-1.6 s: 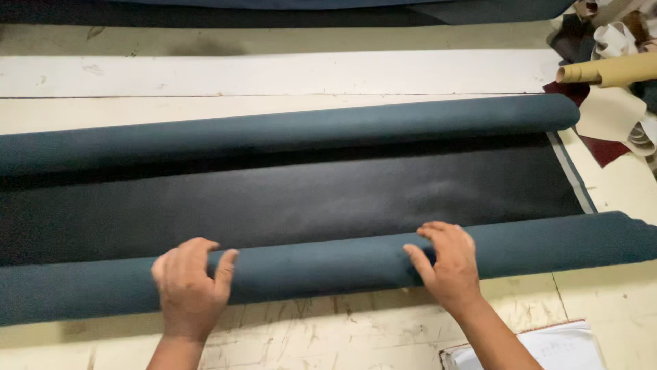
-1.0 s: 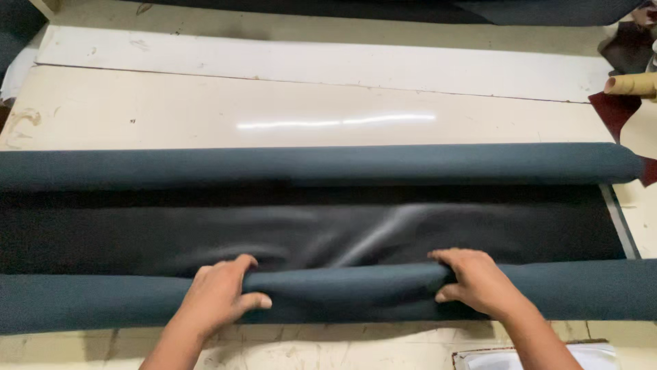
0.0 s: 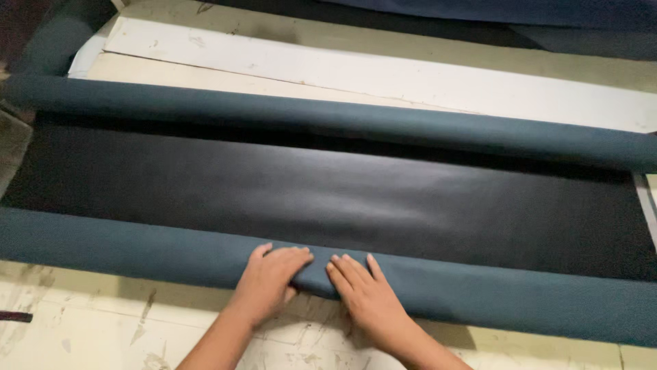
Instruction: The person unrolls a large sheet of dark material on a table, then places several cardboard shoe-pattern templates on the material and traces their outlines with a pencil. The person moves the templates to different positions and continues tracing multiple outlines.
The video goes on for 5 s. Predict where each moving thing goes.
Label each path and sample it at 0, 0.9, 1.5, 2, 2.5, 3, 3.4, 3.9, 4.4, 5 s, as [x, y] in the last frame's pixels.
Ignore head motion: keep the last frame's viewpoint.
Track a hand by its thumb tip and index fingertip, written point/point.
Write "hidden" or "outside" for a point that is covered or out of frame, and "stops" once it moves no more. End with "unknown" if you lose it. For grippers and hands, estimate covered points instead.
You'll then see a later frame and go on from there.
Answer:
black leather-like sheet with teal backing: [328, 200] [312, 235] [309, 196] [310, 217] [336, 211] [383, 277] outside [386, 266] [363, 186] [367, 284]
left hand: [294, 290]/[310, 256] [313, 249]/[293, 221] [300, 289]/[301, 241] [307, 258]/[293, 235] [317, 224]/[306, 200] [332, 367]/[328, 348] [420, 326]/[369, 299] outside [336, 297]/[311, 243] [323, 365]/[307, 306]
right hand: [346, 298]/[329, 262] [321, 257]/[332, 227] [335, 287]/[327, 246] [346, 275]/[352, 241] [385, 244]/[396, 214] outside/[443, 335] [492, 367]/[497, 317] outside [416, 311]/[431, 262] outside/[433, 316]

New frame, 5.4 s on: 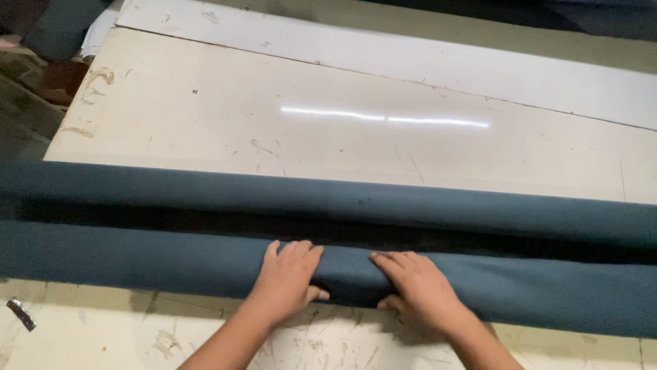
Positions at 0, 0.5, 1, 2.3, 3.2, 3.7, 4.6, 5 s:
black leather-like sheet with teal backing: [339, 238] [348, 193] [341, 142] [332, 197] [348, 138] [347, 127] [320, 234] [309, 249]
left hand: [330, 298]/[320, 243] [329, 191]/[313, 150] [306, 241]/[295, 202] [310, 257]/[308, 212] [299, 258]/[314, 217] [280, 210]/[295, 185] [296, 315]/[286, 253] [261, 313]/[276, 264]
right hand: [384, 296]/[374, 253] [377, 230]/[398, 176] [391, 247]/[393, 203] [383, 263]/[377, 216] [406, 260]/[385, 219] [411, 216]/[403, 191] [383, 316]/[379, 257] [385, 315]/[367, 267]

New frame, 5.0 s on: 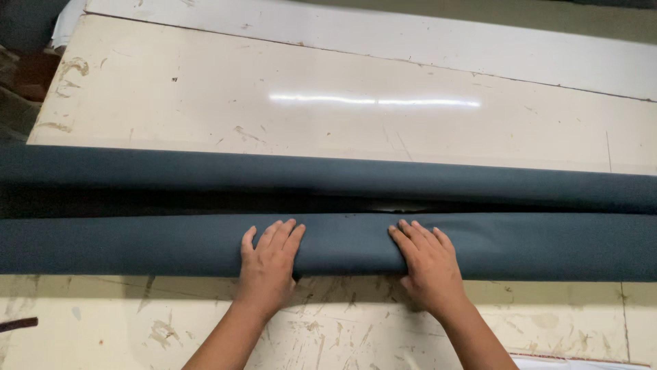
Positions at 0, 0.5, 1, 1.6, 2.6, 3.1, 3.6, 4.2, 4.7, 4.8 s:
black leather-like sheet with teal backing: [334, 211] [317, 284] [297, 244] [298, 240] [281, 221] [278, 192] [305, 277] [306, 277] [306, 252] [306, 260]
left hand: [288, 273]/[302, 225] [289, 263]/[261, 268] [271, 369]/[271, 329] outside [105, 362]/[118, 329] [147, 343]/[103, 284] outside outside/[232, 345] [226, 345]/[245, 313] [225, 363]/[247, 336]
right hand: [410, 272]/[392, 226] [381, 299]/[391, 278] outside/[350, 308] outside/[375, 352] [402, 320]/[422, 314] [369, 352]/[366, 294] outside outside/[364, 338] [404, 329]/[383, 292] [408, 344]/[387, 318]

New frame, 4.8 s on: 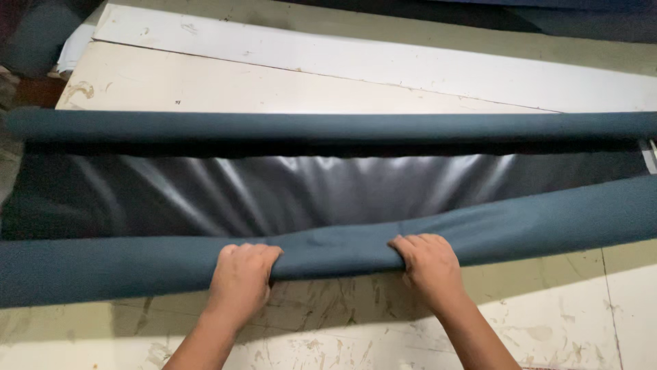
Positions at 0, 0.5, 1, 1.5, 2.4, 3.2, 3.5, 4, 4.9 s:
black leather-like sheet with teal backing: [328, 195] [325, 271] [317, 235] [332, 222] [295, 218] [243, 256] [227, 254] [213, 291] outside
left hand: [264, 272]/[282, 252] [270, 293]/[251, 257] [273, 300]/[272, 274] [284, 328]/[274, 275] [262, 324]/[249, 280] [187, 344]/[173, 316] [169, 368]/[170, 312] outside outside
right hand: [410, 263]/[393, 243] [366, 302]/[366, 261] [381, 286]/[380, 243] [373, 292]/[385, 264] [389, 286]/[412, 272] [335, 282]/[385, 283] [328, 272]/[382, 270] [271, 278]/[326, 255] outside

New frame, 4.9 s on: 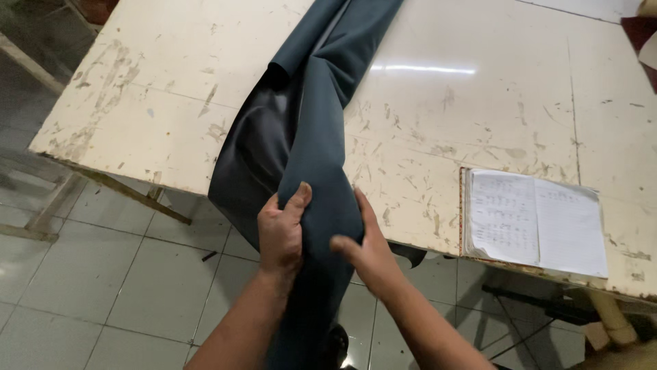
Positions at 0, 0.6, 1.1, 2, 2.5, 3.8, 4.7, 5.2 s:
black leather-like sheet with teal backing: [298, 164] [346, 196] [357, 196] [421, 163] [389, 164] [336, 110] [366, 119] [382, 104]
left hand: [302, 185]/[314, 189] [350, 236]/[375, 237] [366, 91]/[340, 113] [405, 77]/[379, 72] [393, 44]/[366, 57] [304, 74]/[267, 43] [305, 149]/[317, 138] [308, 210]/[307, 184]
right hand: [330, 239]/[358, 187] outside/[468, 318] [590, 344]/[611, 307] outside [567, 25]/[548, 27] [457, 92]/[480, 53] [533, 38]/[552, 19] [444, 131]/[453, 118]

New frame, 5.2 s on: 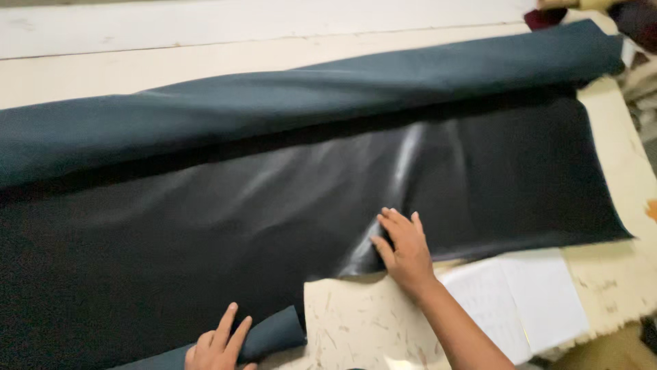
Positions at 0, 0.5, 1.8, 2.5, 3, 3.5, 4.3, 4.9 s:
black leather-like sheet with teal backing: [298, 190] [302, 169] [294, 170] [294, 170] [294, 170] [294, 170] [291, 210] [288, 188]
open notebook: [511, 303] [503, 305] [498, 303] [506, 337] [322, 274] [169, 201] [157, 204] [157, 204]
left hand: [255, 364]/[244, 321] [238, 350]/[238, 302] [423, 324]/[416, 317] [442, 360]/[424, 329] [251, 318]/[244, 294] [102, 234]/[93, 222] outside [241, 347]/[206, 306]
right hand: [375, 239]/[380, 218] [534, 319]/[564, 350] [554, 301]/[582, 296] [562, 339]/[545, 329] [394, 270]/[391, 253] [247, 207]/[256, 191] [444, 220]/[465, 210] [335, 208]/[345, 179]

